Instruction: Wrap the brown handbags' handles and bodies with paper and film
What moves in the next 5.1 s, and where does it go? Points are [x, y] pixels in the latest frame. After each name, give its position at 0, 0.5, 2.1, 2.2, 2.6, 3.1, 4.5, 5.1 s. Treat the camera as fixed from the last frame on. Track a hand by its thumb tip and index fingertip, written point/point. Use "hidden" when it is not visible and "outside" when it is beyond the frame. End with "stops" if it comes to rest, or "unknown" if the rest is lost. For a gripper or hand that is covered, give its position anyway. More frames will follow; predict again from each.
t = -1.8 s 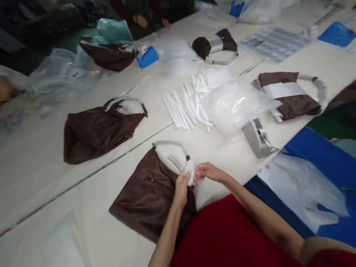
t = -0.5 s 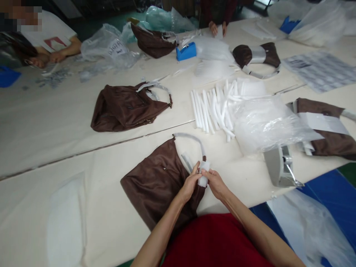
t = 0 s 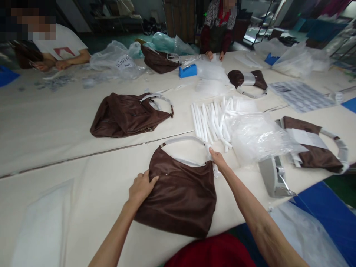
brown handbag with wrapped handle: [179, 193] [185, 209] hidden [208, 192] [207, 207] [198, 215] [196, 211] [195, 209]
small white foam wrap: hidden hidden hidden hidden [240, 176] [195, 181] [186, 169] [182, 168]
left hand: [157, 177]/[149, 174] [153, 164]/[156, 169] unknown
right hand: [210, 146]/[209, 152] [188, 199]/[189, 186] [268, 156]/[261, 160] [275, 160]/[268, 162] [260, 177]/[256, 178] [199, 184]/[196, 176] [194, 162]/[190, 163] [189, 170]/[183, 167]

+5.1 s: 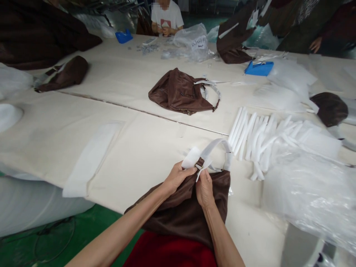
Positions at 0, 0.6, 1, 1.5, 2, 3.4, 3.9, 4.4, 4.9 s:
brown handbag with wrapped handle: [186, 208] [184, 201] [187, 198] [189, 202] [189, 202] [202, 200] [201, 200] [198, 202] [195, 212]
small white foam wrap: [196, 163] [192, 162] [189, 161] [190, 163] [189, 161] [195, 158] [195, 158] [196, 159] [199, 169]
left hand: [198, 169]/[197, 167] [191, 166]/[193, 164] [200, 160]/[204, 163] [204, 160]/[205, 163] [207, 159]/[202, 162] [215, 178]/[208, 173] [213, 180]/[208, 175] [217, 183]/[208, 178] [215, 183]/[208, 184]
right hand: [202, 169]/[197, 162] [200, 165]/[197, 166] [201, 163]/[195, 162] [198, 164]/[194, 166] [197, 172]/[194, 174] outside outside outside [238, 218]/[233, 223]

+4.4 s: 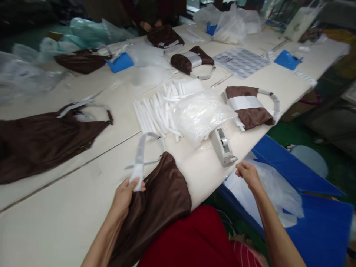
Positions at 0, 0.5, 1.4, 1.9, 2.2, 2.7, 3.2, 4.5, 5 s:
brown handbag with wrapped handle: [156, 204] [158, 212] [159, 210] [159, 207] [156, 208] [147, 210] [126, 221] [139, 168] hidden
small white foam wrap: [137, 177] [146, 180] [144, 188] [143, 194] [140, 189] [95, 189] [95, 189] hidden hidden
left hand: [142, 179]/[140, 182] [138, 182]/[139, 187] [132, 184]/[137, 190] [129, 184]/[137, 180] [124, 181]/[130, 174] [72, 232]/[82, 232] [72, 237]/[71, 232] unknown
right hand: [238, 166]/[239, 171] [156, 184]/[163, 189] [137, 184]/[143, 188] [128, 187]/[131, 190] [125, 178]/[129, 181] [179, 178]/[183, 181] [161, 194]/[166, 185] [203, 197]/[202, 190] [251, 188]/[252, 182]

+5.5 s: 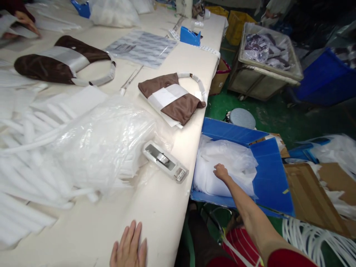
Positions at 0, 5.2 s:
left hand: [141, 244]/[138, 226] outside

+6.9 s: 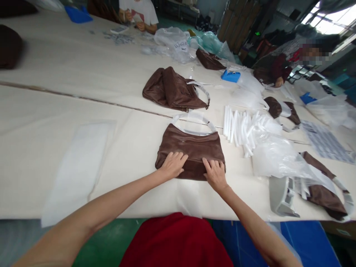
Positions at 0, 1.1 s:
brown handbag with wrapped handle: [191, 154] [198, 156]
left hand: [181, 169]/[188, 159] [167, 161]/[170, 163]
right hand: [206, 173]/[204, 159] [214, 175]/[214, 168]

